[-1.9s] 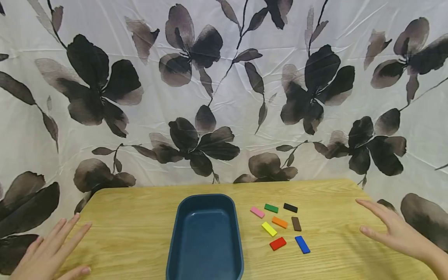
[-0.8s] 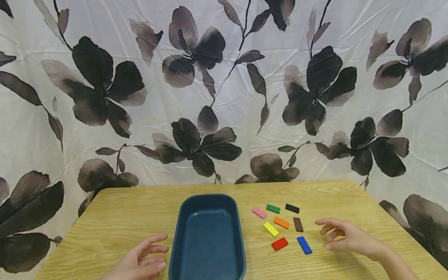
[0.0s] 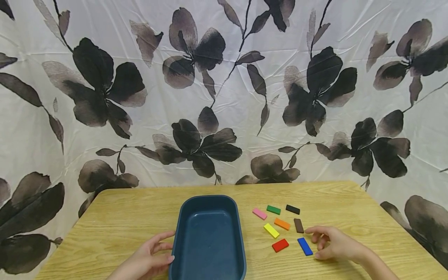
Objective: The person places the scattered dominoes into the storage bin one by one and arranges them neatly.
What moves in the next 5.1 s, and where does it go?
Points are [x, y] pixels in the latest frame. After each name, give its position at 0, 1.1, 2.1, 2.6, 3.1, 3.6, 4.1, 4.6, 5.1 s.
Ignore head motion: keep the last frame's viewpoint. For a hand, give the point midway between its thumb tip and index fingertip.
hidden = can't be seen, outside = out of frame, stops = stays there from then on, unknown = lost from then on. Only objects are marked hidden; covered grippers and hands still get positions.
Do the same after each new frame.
blue domino: [305, 247] [305, 247] [301, 238] [298, 230] [290, 223] [280, 218] [264, 204] [253, 200] [236, 197]
right hand: [301, 242] [295, 245] [292, 237] [290, 230] [282, 223] [272, 217] [258, 205] [246, 200] [229, 199]

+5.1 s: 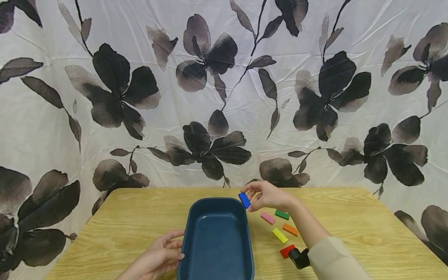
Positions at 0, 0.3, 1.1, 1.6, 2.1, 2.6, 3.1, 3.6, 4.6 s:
blue domino: [245, 200] [234, 200] [215, 206] [206, 206] [202, 218] [201, 224] [204, 226] stops
right hand: [238, 201] [227, 201] [209, 206] [199, 207] [196, 218] [197, 224] [198, 226] [198, 220] [228, 193]

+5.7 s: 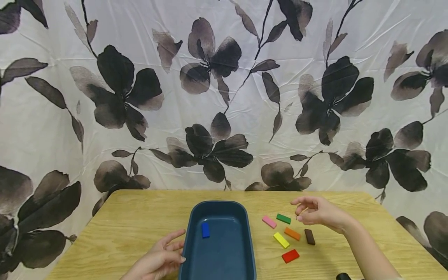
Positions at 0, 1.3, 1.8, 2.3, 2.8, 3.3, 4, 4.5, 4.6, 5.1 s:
brown domino: [309, 236] [309, 236] [309, 235] [309, 235] [311, 231] [309, 225] [300, 218] [288, 214] [285, 213] [269, 206]
right hand: [287, 210] [304, 230] [302, 236] [302, 235] [303, 232] [300, 225] [293, 219] [280, 215] [277, 214] [263, 206]

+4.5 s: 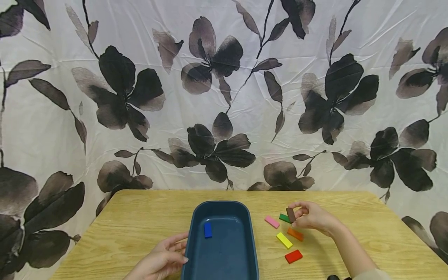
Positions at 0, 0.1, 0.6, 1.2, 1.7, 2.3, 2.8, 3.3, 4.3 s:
brown domino: [291, 215] [288, 214] [271, 207] [255, 201] [245, 200] [235, 199] [225, 201] [219, 205] [214, 224]
right hand: [283, 215] [280, 214] [266, 207] [249, 202] [238, 201] [227, 201] [218, 204] [211, 206] [208, 225]

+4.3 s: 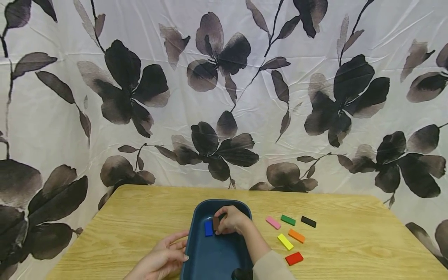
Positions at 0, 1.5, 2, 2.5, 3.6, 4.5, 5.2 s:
right hand: [210, 223] [211, 225] [219, 205] [255, 200] [299, 211] [299, 220] [300, 224]

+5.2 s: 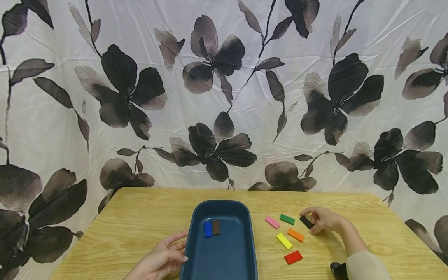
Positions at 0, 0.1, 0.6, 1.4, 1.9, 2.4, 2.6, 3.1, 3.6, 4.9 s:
black domino: [307, 222] [307, 222] [306, 220] [292, 209] [281, 205] [269, 201] [264, 200] [250, 201] [236, 200] [223, 209]
right hand: [298, 224] [299, 224] [296, 221] [283, 210] [272, 207] [261, 202] [256, 201] [242, 202] [228, 201] [215, 208]

